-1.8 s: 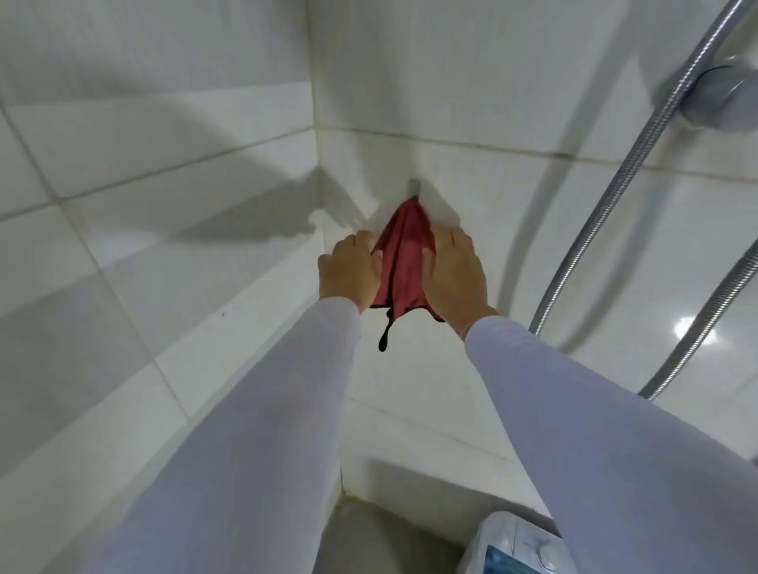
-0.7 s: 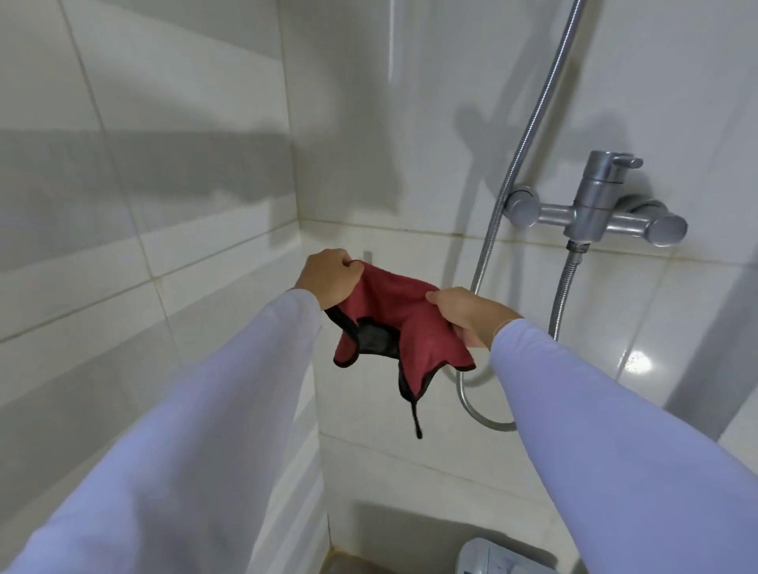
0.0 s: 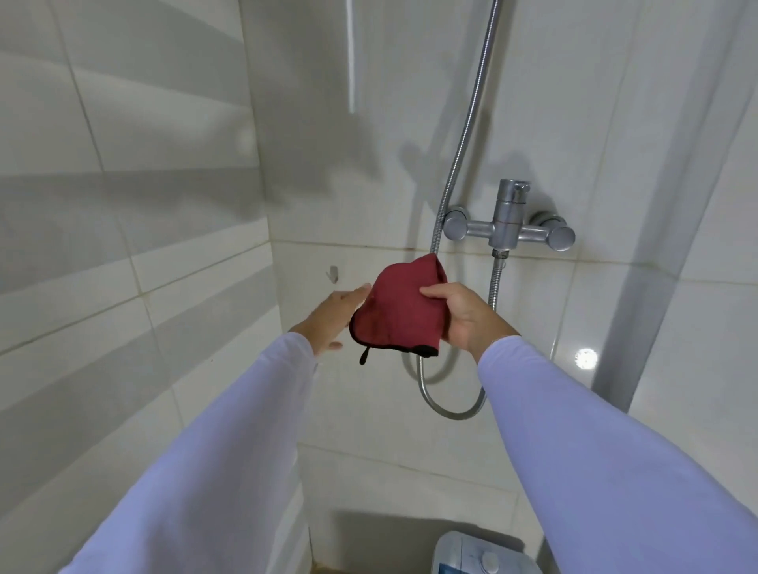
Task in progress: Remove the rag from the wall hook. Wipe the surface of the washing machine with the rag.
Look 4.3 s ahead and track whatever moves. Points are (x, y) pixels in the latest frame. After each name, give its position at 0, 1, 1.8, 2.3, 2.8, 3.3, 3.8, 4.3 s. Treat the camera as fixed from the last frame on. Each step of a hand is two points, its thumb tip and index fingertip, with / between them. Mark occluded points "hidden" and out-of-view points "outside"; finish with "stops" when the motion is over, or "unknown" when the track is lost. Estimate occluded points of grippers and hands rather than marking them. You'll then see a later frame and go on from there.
red rag with black trim: (400, 310) (537, 433) (525, 545) outside outside (531, 562) (527, 563) outside
left hand: (371, 283)/(371, 293) (521, 415)/(512, 408) (516, 534)/(506, 526) outside (521, 573)/outside (495, 571)/(488, 541) (496, 570)/(485, 557) (495, 572)/(487, 565)
right hand: (416, 296)/(410, 287) (550, 440)/(555, 435) (533, 550)/(536, 541) outside outside (537, 568)/(530, 556) (530, 567)/(521, 558) outside

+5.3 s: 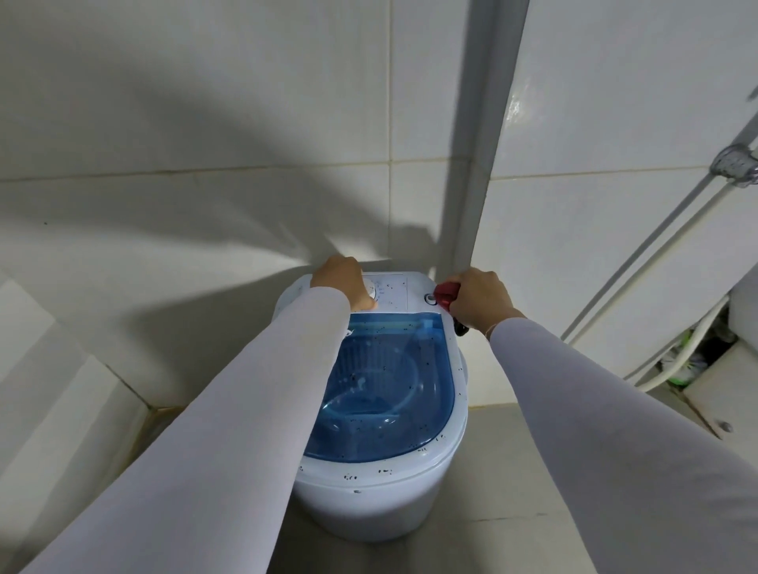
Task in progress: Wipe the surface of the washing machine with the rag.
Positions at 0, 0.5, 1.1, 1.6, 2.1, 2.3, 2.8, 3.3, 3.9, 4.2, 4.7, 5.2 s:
red rag with black trim: (448, 296) (447, 317) (454, 353) (460, 397) (447, 436) (435, 452) (388, 482) (409, 480) (339, 498) (336, 470) (295, 444) (318, 471)
left hand: (373, 300)/(353, 292) (371, 302)/(357, 292) (378, 358)/(351, 296) (380, 395)/(351, 317) (379, 398)/(347, 318) (382, 396)/(348, 320) (362, 401)/(323, 341) (302, 451)/(247, 413) (317, 480)/(228, 418) (313, 485)/(228, 418) (343, 487)/(259, 438) (351, 481)/(288, 435)
right hand: (451, 297)/(440, 291) (445, 320)/(436, 319) (450, 360)/(442, 358) (456, 404)/(448, 397) (444, 444)/(439, 431) (435, 460)/(429, 450) (383, 483)/(391, 462) (412, 485)/(400, 480) (336, 495)/(333, 485) (340, 481)/(317, 468) (311, 433)/(276, 449) (319, 454)/(292, 488)

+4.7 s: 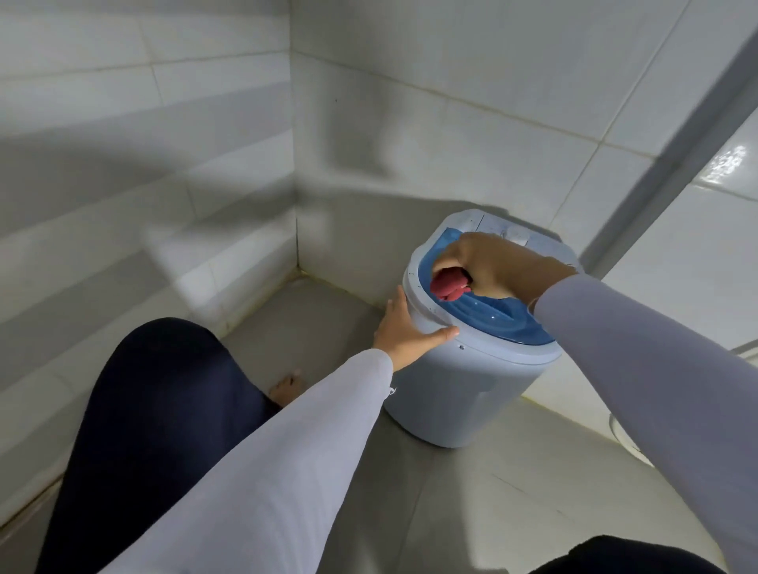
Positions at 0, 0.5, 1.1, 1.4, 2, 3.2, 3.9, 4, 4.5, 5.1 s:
red rag with black trim: (450, 283) (450, 312) (425, 285) (419, 269) (431, 238) (457, 217) (448, 216) (450, 214) (457, 204) (511, 184)
left hand: (463, 330)/(408, 285) (467, 332)/(426, 295) (443, 309)/(409, 289) (431, 289)/(409, 298) (430, 265)/(412, 276) (439, 237)/(425, 241) (439, 238)/(418, 234) (438, 238)/(418, 234) (438, 238)/(416, 235) (441, 242)/(429, 224)
right hand: (465, 281)/(436, 280) (456, 303)/(430, 312) (426, 277)/(407, 283) (420, 263)/(403, 264) (438, 234)/(427, 240) (458, 219)/(453, 211) (449, 213)/(446, 207) (451, 212)/(447, 206) (465, 201)/(462, 199) (514, 182)/(506, 176)

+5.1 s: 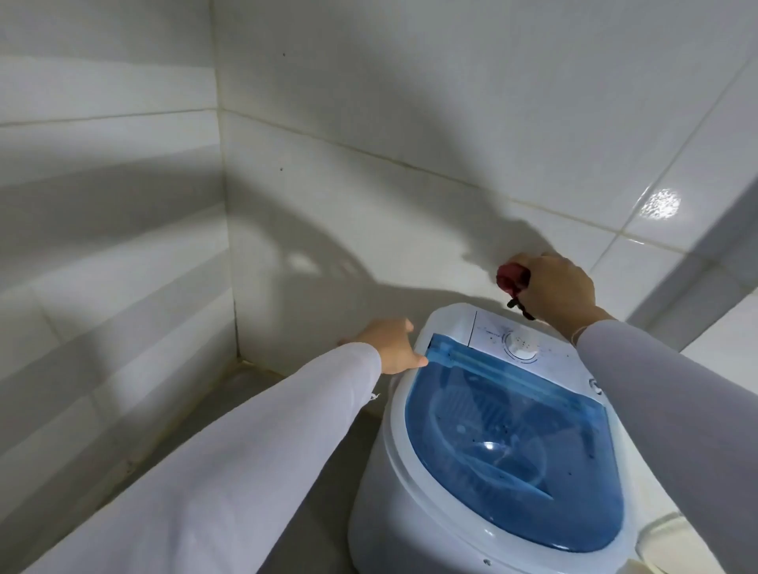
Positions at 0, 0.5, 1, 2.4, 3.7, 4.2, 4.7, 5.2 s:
red rag with black trim: (513, 279) (509, 306) (486, 320) (518, 316) (545, 368) (521, 356) (550, 304) (526, 328)
left hand: (431, 360)/(410, 327) (450, 329)/(453, 310) (436, 322)/(452, 311) (444, 323)/(443, 333) (441, 322)/(443, 332) (443, 322)/(443, 328) (440, 324)/(442, 333) (444, 321)/(449, 324)
right hand: (519, 278)/(505, 267) (514, 304)/(495, 289) (498, 319)/(472, 318) (531, 318)/(502, 321) (546, 373)/(532, 359) (529, 361)/(530, 335) (564, 307)/(548, 300) (527, 329)/(514, 319)

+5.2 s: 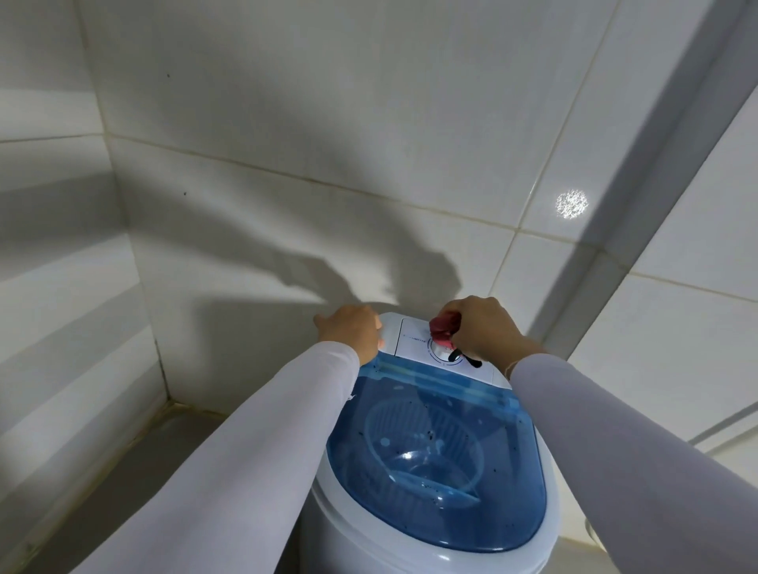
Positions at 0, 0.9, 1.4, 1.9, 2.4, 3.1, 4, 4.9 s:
red rag with black trim: (447, 330) (464, 349) (446, 311) (361, 348) (357, 351) (350, 356) (354, 358) (433, 377)
left hand: (370, 333)/(376, 335) (367, 333)/(374, 342) (363, 358)/(341, 329) (353, 409)/(328, 374) (352, 412)/(326, 380) (354, 409)/(329, 378) (354, 413)/(330, 386) (353, 412)/(319, 365)
right hand: (447, 331)/(436, 323) (468, 360)/(452, 361) (457, 310)/(430, 304) (369, 346)/(338, 317) (360, 348)/(342, 325) (360, 372)/(338, 333) (354, 368)/(349, 339) (462, 395)/(425, 371)

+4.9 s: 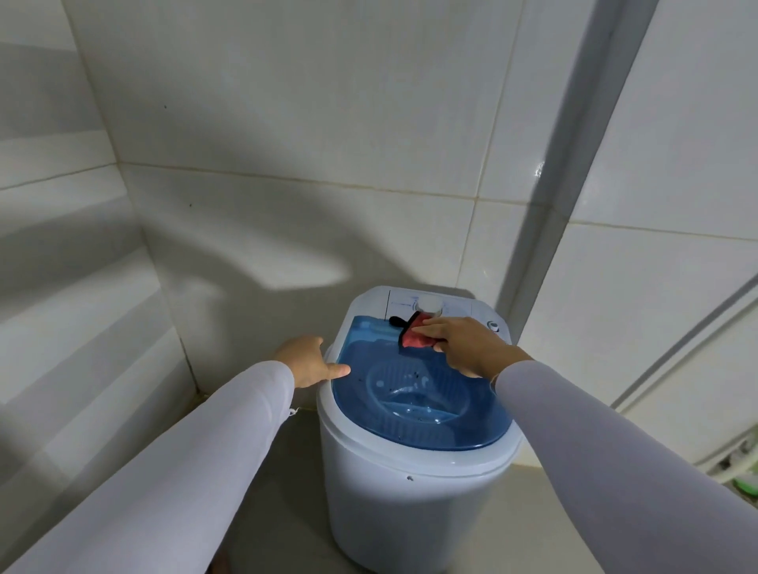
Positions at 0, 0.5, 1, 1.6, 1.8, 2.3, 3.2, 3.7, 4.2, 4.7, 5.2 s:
red rag with black trim: (417, 331) (500, 356) (506, 336) (331, 347) (340, 345) (382, 351) (489, 368) (526, 385) (362, 358) (359, 372) (407, 378)
left hand: (352, 365)/(321, 334) (349, 364)/(317, 337) (346, 374)/(313, 341) (340, 383)/(323, 356) (341, 382)/(312, 350) (342, 383)/(308, 353) (339, 382)/(303, 355) (340, 382)/(307, 351) (336, 390)/(304, 354) (336, 388)/(302, 359) (335, 389)/(299, 360)
right hand: (442, 343)/(410, 328) (511, 354)/(481, 348) (526, 319)/(490, 302) (329, 343)/(326, 345) (342, 345)/(332, 340) (396, 351)/(374, 350) (493, 372)/(475, 365) (511, 373)/(504, 374) (377, 345)/(353, 346) (376, 376)/(350, 371) (422, 378)/(397, 372)

